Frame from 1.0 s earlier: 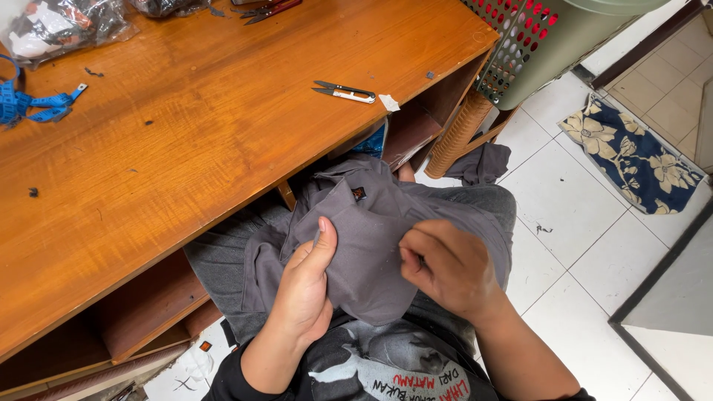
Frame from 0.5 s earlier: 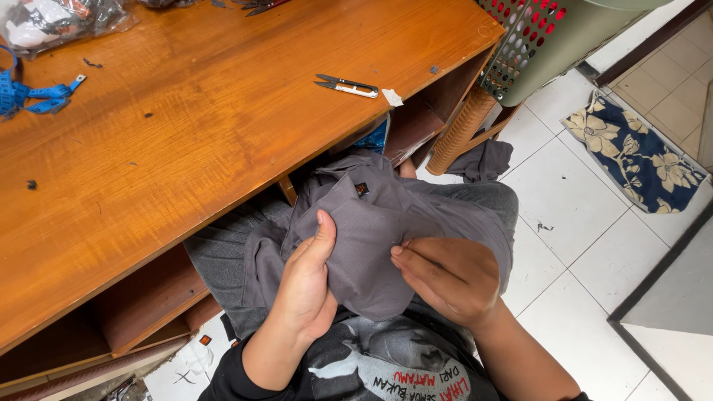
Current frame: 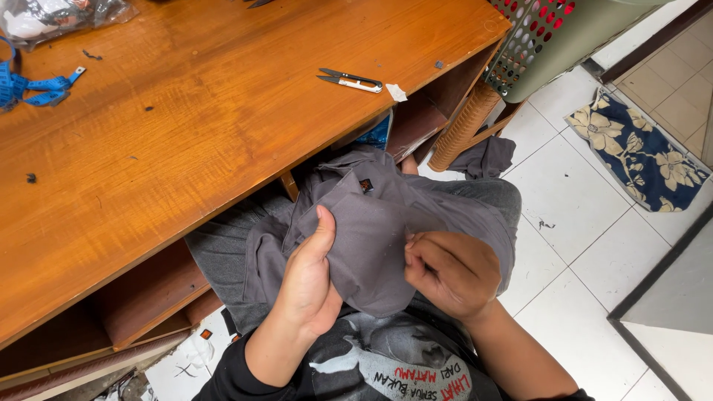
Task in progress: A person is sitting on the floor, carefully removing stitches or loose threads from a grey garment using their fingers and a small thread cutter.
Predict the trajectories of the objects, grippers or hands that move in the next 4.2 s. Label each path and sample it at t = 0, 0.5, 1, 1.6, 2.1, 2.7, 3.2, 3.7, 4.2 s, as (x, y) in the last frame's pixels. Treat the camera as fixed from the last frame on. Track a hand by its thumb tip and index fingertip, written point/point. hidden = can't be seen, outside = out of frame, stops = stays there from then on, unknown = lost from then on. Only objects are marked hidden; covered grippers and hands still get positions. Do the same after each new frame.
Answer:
grey garment: (372, 234) (373, 232) (375, 234) (382, 232) (392, 225) (383, 231) (379, 233) stops
left hand: (321, 208)/(370, 215) (326, 207)/(371, 213) (325, 203)/(368, 216) (334, 219)/(335, 209) (355, 237)/(351, 208) (364, 248)/(376, 219) (360, 247)/(371, 216) (355, 251)/(367, 217) (349, 257)/(362, 218)
right hand: (414, 245)/(414, 252) (389, 254)/(393, 251) (497, 229)/(463, 220) (445, 216)/(458, 208) (483, 181)/(483, 191) (412, 249)/(407, 240) (405, 250)/(401, 246) (433, 232)/(425, 233) (412, 245)/(408, 244)

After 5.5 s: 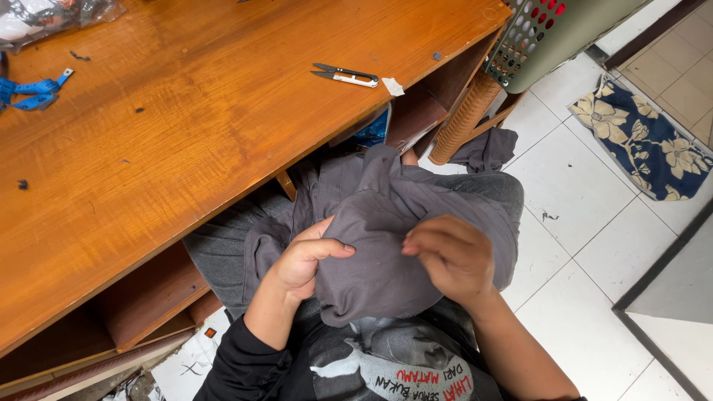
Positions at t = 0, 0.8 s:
right hand: (404, 242)/(403, 244) (442, 233)/(432, 240)

